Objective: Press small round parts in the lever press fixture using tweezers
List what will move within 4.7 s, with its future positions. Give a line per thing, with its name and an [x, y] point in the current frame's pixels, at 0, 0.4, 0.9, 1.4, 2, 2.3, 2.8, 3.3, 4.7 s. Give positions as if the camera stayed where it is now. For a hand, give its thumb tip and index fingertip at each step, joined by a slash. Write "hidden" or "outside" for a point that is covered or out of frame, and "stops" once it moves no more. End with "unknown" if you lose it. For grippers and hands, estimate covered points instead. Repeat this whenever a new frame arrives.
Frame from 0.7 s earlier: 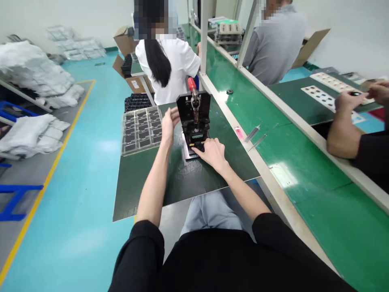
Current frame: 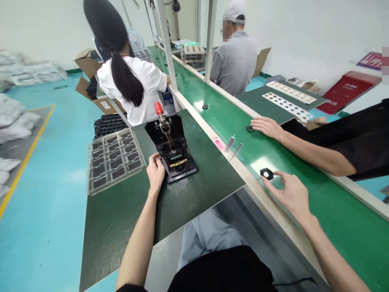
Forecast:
black round plastic part: [266, 174] [254, 145] [246, 132] [294, 196] stops
right hand: [262, 177]/[270, 175] [239, 145]/[245, 144] [241, 130]/[242, 129] [237, 136]/[236, 133] [241, 140]/[239, 138] [237, 132]/[235, 136] [239, 134]/[238, 137] [241, 137]/[240, 141] [243, 146]/[239, 145]

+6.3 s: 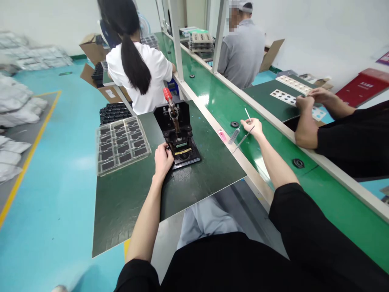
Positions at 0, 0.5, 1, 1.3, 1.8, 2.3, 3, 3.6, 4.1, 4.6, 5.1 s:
black round plastic part: [235, 124] [253, 131] [208, 183] [194, 178] [193, 179] [193, 180] [192, 181] [195, 179] [192, 182] stops
thin metal tweezers: [249, 117] [261, 121] [206, 180] [208, 172] [202, 150] [215, 148] [215, 162] [215, 156] [197, 148] [211, 156] [209, 164]
left hand: [167, 151]/[170, 146] [168, 153]/[168, 148] [195, 182]/[196, 173] [199, 184]/[194, 173] [201, 183]/[197, 173] [201, 184]/[196, 173] [198, 184]/[195, 174] [203, 181]/[200, 171] [206, 185]/[196, 173] [201, 186]/[195, 173] [201, 185]/[195, 173]
right hand: [241, 122]/[244, 124] [255, 130]/[259, 131] [210, 180]/[208, 181] [208, 172]/[203, 172] [196, 151]/[191, 153] [209, 150]/[204, 152] [209, 170]/[212, 177] [210, 156]/[204, 158] [191, 149]/[189, 153] [203, 159]/[203, 164] [202, 169]/[203, 175]

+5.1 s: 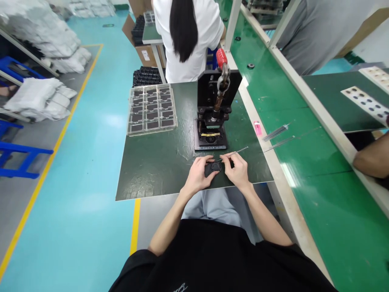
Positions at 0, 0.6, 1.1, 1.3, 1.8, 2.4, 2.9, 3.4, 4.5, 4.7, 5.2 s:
thin metal tweezers: [232, 154] [230, 154] [223, 158] [244, 156] [237, 155] [226, 156] [224, 158] [222, 157] [228, 155] [224, 156] [228, 154]
right hand: [223, 156]/[222, 163] [221, 157]/[220, 163] [219, 158]/[217, 164] [230, 154]/[223, 157] [239, 155]/[234, 148] [229, 155]/[221, 153] [221, 157]/[226, 146] [220, 159]/[221, 152] [219, 159]/[218, 163] [218, 159]/[218, 165] [225, 154]/[224, 161]

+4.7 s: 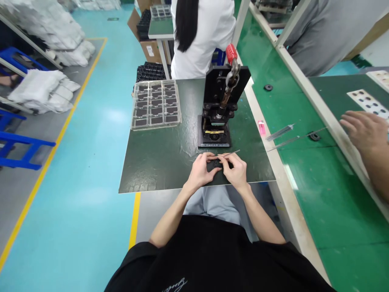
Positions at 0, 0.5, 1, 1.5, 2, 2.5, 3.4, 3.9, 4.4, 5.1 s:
black round plastic part: [215, 165] [215, 165] [218, 145] [212, 135] stops
thin metal tweezers: [227, 154] [231, 152] [255, 168] [250, 168] [247, 165] [227, 145] [221, 141] [219, 139] [223, 143] [202, 158]
left hand: [218, 169]/[214, 158] [218, 169]/[214, 159] [217, 151]/[212, 140] [213, 140]/[207, 130] [200, 98]/[192, 95] [192, 130]/[191, 127] [197, 135]/[197, 131] [199, 136]/[200, 133] [202, 137]/[202, 133] [203, 154]/[207, 157]
right hand: [221, 157]/[220, 163] [228, 152]/[226, 159] [252, 161]/[247, 158] [247, 161]/[242, 158] [243, 157]/[240, 153] [216, 142]/[220, 137] [209, 138]/[215, 133] [211, 136]/[216, 132] [222, 135]/[216, 132] [204, 169]/[196, 164]

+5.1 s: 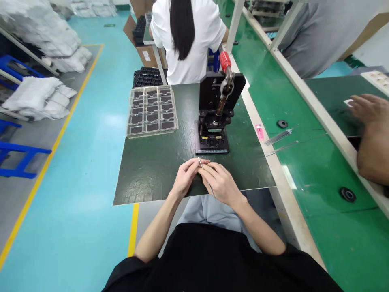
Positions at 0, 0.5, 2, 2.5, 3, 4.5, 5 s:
thin metal tweezers: [201, 165] [188, 174] [188, 174] [188, 174] [187, 174] [183, 175] [245, 192]
red-handled press lever: [225, 60] [225, 60] [225, 60] [227, 111] [225, 61] stops
black round plastic part: [282, 124] [282, 124] [282, 124] [282, 124] hidden [306, 144] [240, 201]
left hand: [201, 161]/[205, 163] [186, 153]/[186, 158] [186, 152]/[187, 156] [185, 152]/[185, 156] [184, 152]/[184, 156] [179, 152]/[179, 155] [247, 186]/[246, 193]
right hand: [203, 176]/[194, 171] [207, 142]/[218, 137] [237, 38]/[229, 61] [222, 126]/[216, 128] [232, 44]/[227, 62] [299, 139]/[308, 144] [241, 201]/[236, 195]

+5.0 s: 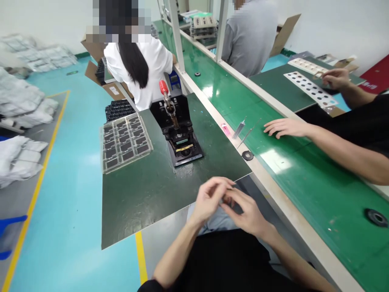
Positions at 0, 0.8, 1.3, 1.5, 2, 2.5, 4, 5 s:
thin metal tweezers: [226, 189] [273, 174] [194, 150] [204, 149] [225, 160] [208, 169] [204, 169] [195, 175]
black round plastic part: [227, 200] [251, 169] [189, 186] stops
left hand: [224, 184]/[227, 190] [241, 173]/[250, 170] [193, 184]/[193, 177] [197, 185]/[193, 176] [200, 187]/[195, 178] [201, 187]/[194, 179] [203, 186]/[189, 175] [200, 188]/[190, 178]
right hand: [227, 199]/[221, 194] [262, 170]/[255, 166] [195, 150]/[191, 152] [206, 149]/[200, 151] [216, 164]/[214, 167] [201, 173]/[198, 177] [205, 171]/[199, 170] [194, 177]/[197, 183]

